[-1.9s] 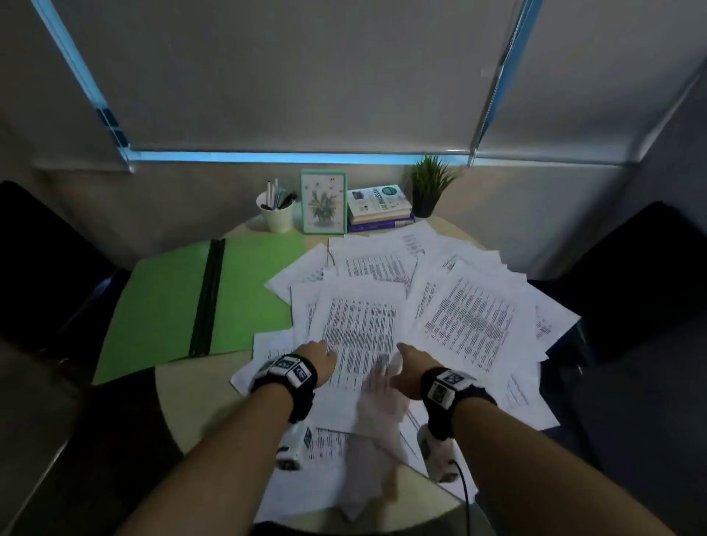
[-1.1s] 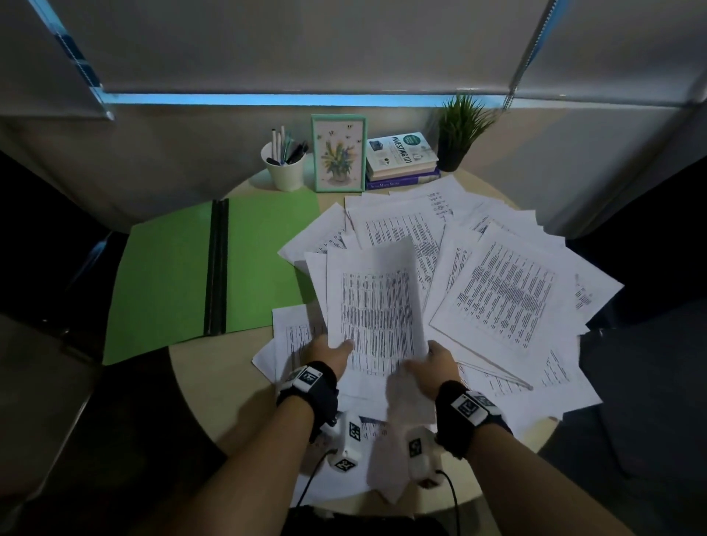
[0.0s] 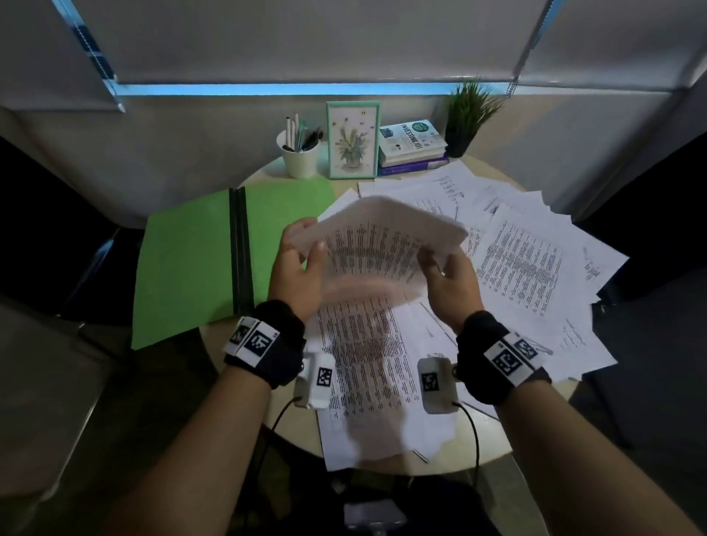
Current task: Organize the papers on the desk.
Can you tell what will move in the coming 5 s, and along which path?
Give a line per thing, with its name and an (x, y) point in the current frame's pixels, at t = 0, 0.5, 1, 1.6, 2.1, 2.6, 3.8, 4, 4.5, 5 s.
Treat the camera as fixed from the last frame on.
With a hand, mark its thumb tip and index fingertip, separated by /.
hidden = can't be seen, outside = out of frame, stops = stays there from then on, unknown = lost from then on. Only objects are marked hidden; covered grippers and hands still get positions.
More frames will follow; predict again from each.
stack of printed papers: (373, 254) (382, 263) (371, 348) (372, 359) (365, 216) (373, 250) (284, 415) (283, 412) (276, 409) (277, 411)
small bunch of printed sheets: hidden hidden hidden hidden (415, 393) (415, 393) (386, 378) (380, 375) (383, 380) (391, 385)
left hand: (318, 242)/(317, 227) (325, 256)/(323, 255) (317, 310)/(312, 302) (333, 340)/(312, 332) (312, 216)/(300, 213) (328, 272)/(318, 265) (222, 435)/(205, 435) (221, 432)/(202, 434) (215, 425)/(191, 430) (218, 429)/(192, 436)
right hand: (424, 247)/(423, 241) (425, 257)/(427, 249) (412, 302)/(412, 298) (394, 334)/(404, 324) (402, 210)/(401, 199) (413, 245)/(405, 232) (339, 332)/(304, 306) (326, 344)/(285, 317) (323, 331)/(308, 311) (335, 341)/(317, 316)

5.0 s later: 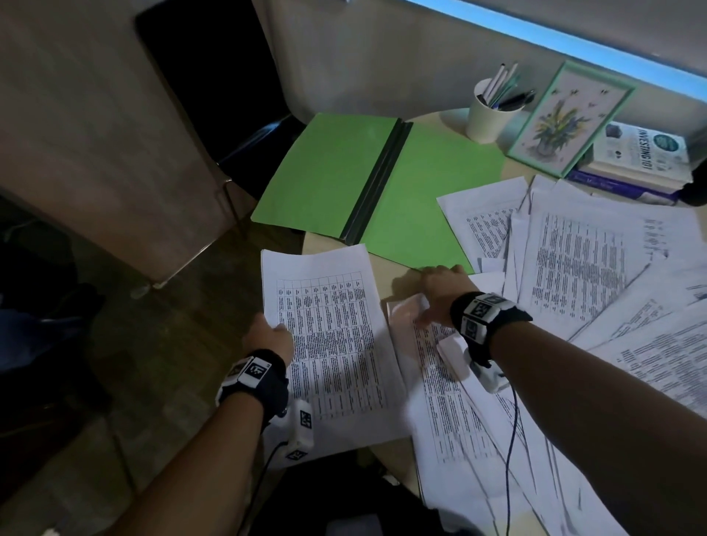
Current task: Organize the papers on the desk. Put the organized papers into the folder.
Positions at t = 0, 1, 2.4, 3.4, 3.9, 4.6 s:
stack of printed papers: (328, 345) (348, 340) (335, 349) (371, 205) (394, 223) (405, 247)
small bunch of printed sheets: (444, 400) (427, 144) hidden hidden hidden hidden
left hand: (277, 326)/(256, 317) (292, 321)/(292, 307) (297, 318)/(290, 312) (326, 228)/(304, 199) (334, 213)/(308, 189) (335, 217)/(325, 207)
right hand: (415, 321)/(412, 287) (504, 49)/(473, 12) (350, 266)/(338, 226) (419, 197)/(418, 190) (442, 201)/(443, 181) (461, 225)/(459, 211)

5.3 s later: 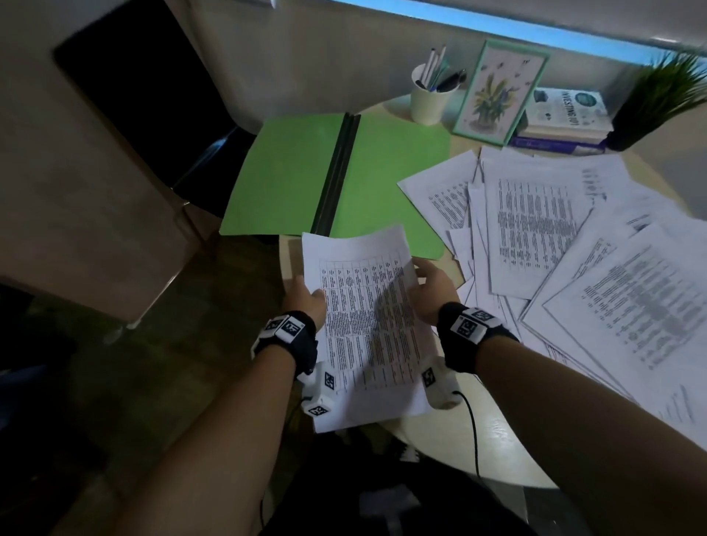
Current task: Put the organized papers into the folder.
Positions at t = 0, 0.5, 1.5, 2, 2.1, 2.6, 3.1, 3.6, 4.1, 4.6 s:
stack of printed papers: (362, 324) (357, 327) (336, 303) stops
bundle of printed papers: (644, 304) (644, 304) (644, 304) (643, 300) (643, 301) (631, 280) (647, 200) (606, 222) (564, 231) (541, 243)
left hand: (316, 290)/(307, 281) (316, 298)/(294, 276) (562, 293)/(540, 264) (603, 291)/(563, 275) (590, 291)/(570, 281) (563, 301)/(554, 287) (577, 211)/(577, 191) (566, 206)/(563, 187) (510, 220)/(508, 202) (493, 219)/(470, 191)
right hand: (409, 270)/(407, 265) (409, 294)/(407, 282) (673, 337)/(691, 328) (666, 360)/(704, 333) (667, 363)/outside (671, 298)/(669, 300) (700, 239)/(702, 219) (681, 235)/(689, 217) (643, 235)/(668, 228) (608, 273)/(626, 257)

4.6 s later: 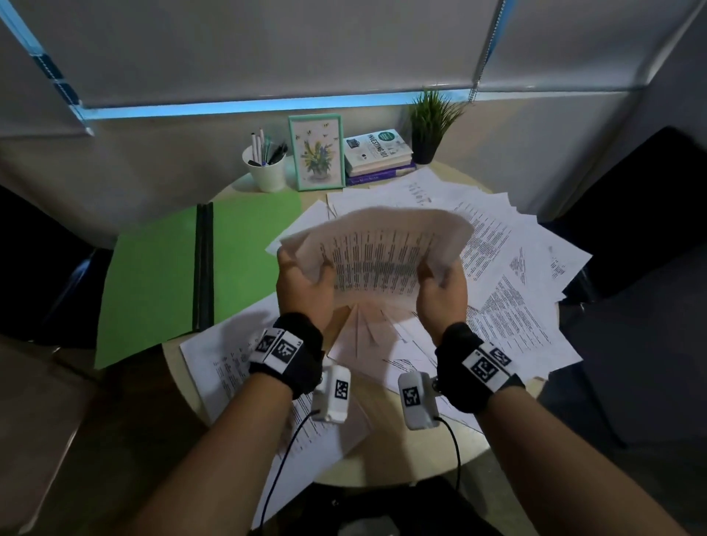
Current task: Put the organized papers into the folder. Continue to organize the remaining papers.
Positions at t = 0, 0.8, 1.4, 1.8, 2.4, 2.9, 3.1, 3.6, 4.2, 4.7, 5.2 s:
green folder: (203, 266) (203, 266) (203, 266) (203, 266) (203, 266) (190, 249) (209, 257) (183, 289) (224, 278) (225, 259) (221, 264)
stack of printed papers: (230, 370) (230, 370) (251, 387) (266, 399) (241, 383) (288, 383) (306, 377) (340, 354) (342, 351) (334, 346) (281, 303)
bundle of printed papers: (376, 260) (307, 297) (261, 387) hidden hidden hidden hidden hidden hidden hidden hidden
left hand: (325, 259)/(299, 243) (241, 298)/(218, 263) (203, 398)/(184, 381) (215, 400)/(187, 415) (180, 403)/(167, 400) (219, 292)/(203, 280) (246, 300)/(229, 287) (269, 307)/(256, 304) (255, 336)/(229, 314) (254, 311)/(233, 291) (237, 290)/(229, 283)
right hand: (424, 265)/(431, 248) (357, 253)/(353, 236) (298, 328)/(297, 318) (286, 343)/(296, 337) (262, 338)/(269, 327) (305, 331)/(305, 311) (327, 327)/(320, 322) (360, 304)/(350, 301) (363, 300)/(362, 300) (366, 302)/(359, 302) (317, 264)/(313, 259)

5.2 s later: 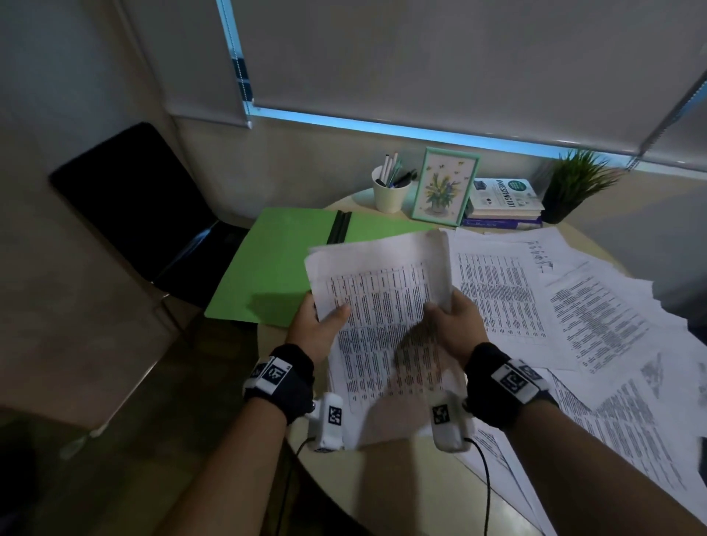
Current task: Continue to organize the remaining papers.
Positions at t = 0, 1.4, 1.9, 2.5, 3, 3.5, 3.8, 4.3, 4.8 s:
stack of printed papers: (384, 332) (340, 358) (341, 415) (351, 394) stops
sheaf of printed papers: (499, 295) (499, 295) (499, 295) (499, 295) (499, 295) (496, 297) (483, 298) (471, 336) (448, 371)
printed sheet: (597, 323) (597, 323) (597, 323) (597, 323) (597, 323) (597, 323) (597, 323) (597, 323) (567, 309)
left hand: (346, 306)/(338, 295) (294, 337)/(295, 330) (298, 394)/(272, 379) (335, 339)/(306, 314) (449, 348)/(417, 320) (487, 333)/(449, 315) (468, 334)/(440, 331) (461, 345)/(406, 348) (443, 379)/(405, 375)
right hand: (430, 303)/(427, 297) (388, 316)/(390, 302) (386, 371)/(388, 345) (441, 351)/(433, 338) (580, 362)/(579, 351) (536, 351)/(551, 325) (543, 342)/(550, 320) (552, 374)/(555, 376) (575, 362)/(628, 349)

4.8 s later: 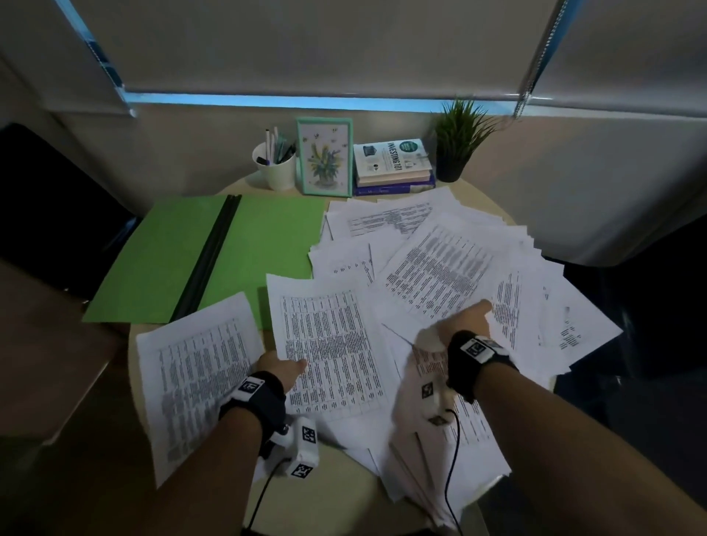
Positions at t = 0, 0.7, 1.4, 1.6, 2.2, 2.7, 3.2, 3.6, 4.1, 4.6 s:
sheaf of printed papers: (329, 348) (310, 357) (319, 362) (318, 362) (325, 360) (328, 363) (312, 373) (305, 373) (341, 374) (337, 282)
printed sheet: (437, 273) (374, 296) hidden hidden hidden hidden hidden hidden hidden hidden
few printed sheets: (458, 403) (458, 403) (454, 367) (443, 361) (426, 323) (436, 254) (385, 293) (376, 366) hidden hidden
left hand: (306, 358)/(279, 358) (289, 340)/(273, 357) (279, 381)/(269, 380) (280, 381)/(265, 377) (283, 378)/(270, 368) (282, 379)/(278, 370) (295, 382)/(278, 375) (288, 376)/(274, 362) (301, 369)/(285, 358) (278, 296)/(273, 279)
right hand: (437, 325)/(489, 306) (432, 320)/(426, 304) (456, 365)/(520, 330) (445, 370)/(489, 346) (460, 320)/(465, 318) (455, 236)/(465, 233) (408, 262)/(420, 251) (415, 323)/(420, 314) (373, 348)/(380, 326) (373, 283)/(375, 273)

